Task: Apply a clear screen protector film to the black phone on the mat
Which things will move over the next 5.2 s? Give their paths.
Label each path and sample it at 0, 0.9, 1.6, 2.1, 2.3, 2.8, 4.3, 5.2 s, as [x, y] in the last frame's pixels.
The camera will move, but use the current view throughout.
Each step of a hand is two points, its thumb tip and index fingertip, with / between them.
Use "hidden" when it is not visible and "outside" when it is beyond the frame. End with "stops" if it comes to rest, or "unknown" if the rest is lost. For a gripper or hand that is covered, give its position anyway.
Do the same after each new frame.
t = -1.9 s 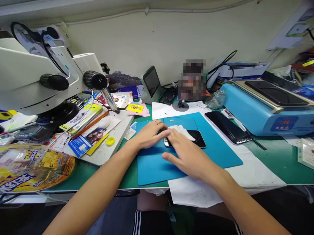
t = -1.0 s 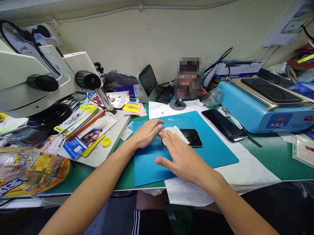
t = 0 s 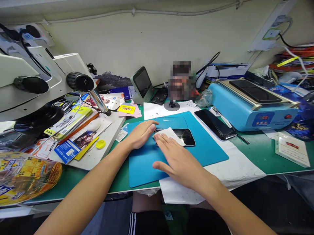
white cleaning wipe: [171, 136] [166, 138] [167, 137] [172, 132] [165, 136] [185, 129] [210, 141] [210, 141]
clear screen protector film: [172, 123] [172, 123] [172, 123] [172, 123] [172, 123] [172, 123] [170, 122] [174, 135]
left hand: [155, 122]/[160, 125] [154, 121]/[160, 127] [154, 121]/[160, 126] [154, 121]/[161, 126] [153, 120]/[160, 125] [155, 121]/[160, 126] [159, 125]/[158, 118] [167, 146]/[169, 128]
right hand: [150, 165]/[153, 137] [152, 169]/[152, 141] [154, 166]/[155, 137] [157, 153]/[160, 130] [150, 164]/[152, 137] [170, 147]/[173, 127] [177, 114]/[183, 118] [177, 135]/[174, 129]

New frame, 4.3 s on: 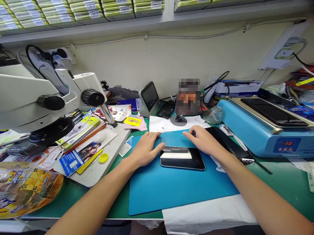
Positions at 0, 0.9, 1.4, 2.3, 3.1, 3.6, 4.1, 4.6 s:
clear screen protector film: [176, 139] [180, 155] [181, 157] stops
left hand: [164, 143]/[163, 134] [172, 167]/[174, 147] [171, 170]/[173, 145] [169, 171]/[170, 147] stops
right hand: [183, 131]/[190, 136] [183, 156]/[180, 147] [190, 169]/[187, 150] [193, 169]/[187, 150] unknown

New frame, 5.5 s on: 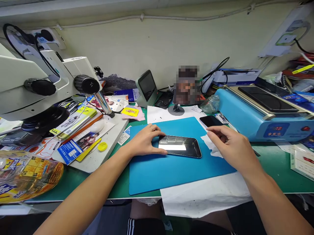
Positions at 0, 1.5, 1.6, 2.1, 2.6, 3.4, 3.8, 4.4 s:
white cleaning wipe: [212, 144] [178, 139] [189, 143] [199, 144] [195, 138] [195, 141] [184, 136] [165, 137]
left hand: [168, 155]/[168, 136] [167, 155]/[167, 137] [167, 155]/[166, 136] [167, 154]/[167, 137] [167, 154]/[167, 137] [167, 155]/[167, 137] [168, 155]/[167, 137] [167, 155]/[167, 127]
right hand: [208, 132]/[205, 132] [178, 141]/[175, 146] [188, 143]/[185, 147] [199, 146]/[195, 148] [195, 141]/[191, 144] [193, 142]/[190, 146] [183, 135]/[180, 139] [157, 135]/[157, 130]

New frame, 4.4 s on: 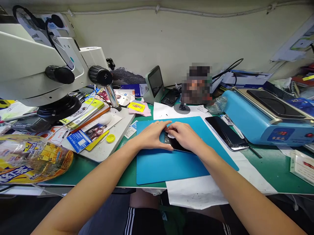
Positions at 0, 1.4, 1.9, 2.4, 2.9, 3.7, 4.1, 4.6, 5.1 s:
white cleaning wipe: [171, 134] [199, 148] [181, 146] [168, 142] [169, 132] [205, 134] [201, 131] stops
left hand: [174, 151]/[175, 125] [173, 152]/[175, 133] [173, 152]/[175, 133] [164, 132]/[175, 134] [166, 129]/[173, 124] [174, 153]/[174, 133] [173, 151]/[173, 134] [175, 151]/[173, 137] [174, 150]/[174, 137]
right hand: [164, 132]/[164, 127] [200, 149]/[196, 155] [179, 151]/[176, 158] [168, 142]/[167, 149] [165, 135]/[164, 128] [201, 128]/[198, 130] [176, 135]/[171, 133] [173, 137]/[171, 139] [172, 138]/[170, 139]

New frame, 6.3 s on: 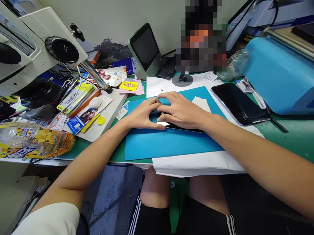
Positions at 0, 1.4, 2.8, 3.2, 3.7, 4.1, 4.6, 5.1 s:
right hand: [158, 117]/[156, 115] [157, 118]/[156, 113] [162, 124]/[160, 114] [161, 124]/[160, 114] [164, 122]/[158, 111] [164, 127]/[161, 117] [162, 128]/[163, 118] [161, 128]/[163, 118]

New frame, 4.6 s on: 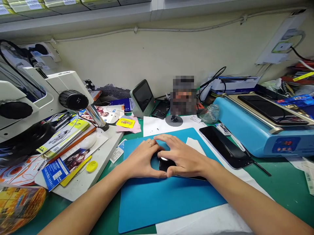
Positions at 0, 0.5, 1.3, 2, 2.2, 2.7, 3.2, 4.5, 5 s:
clear screen protector film: [181, 170] [180, 170] [180, 168] [185, 165] [185, 165] [173, 169] [172, 171] [171, 167] [173, 164]
left hand: [169, 175]/[164, 156] [169, 176]/[163, 156] [169, 175]/[163, 156] [168, 177]/[166, 153] [168, 178]/[166, 154] [163, 179]/[158, 160] [165, 178]/[170, 152] [167, 174]/[168, 153] [166, 176]/[166, 156]
right hand: [164, 180]/[161, 162] [163, 180]/[161, 161] [163, 180]/[160, 162] [190, 182]/[182, 156] [191, 179]/[186, 154] [153, 182]/[156, 168] [156, 179]/[153, 165] [153, 177]/[153, 161] [165, 179]/[159, 159]

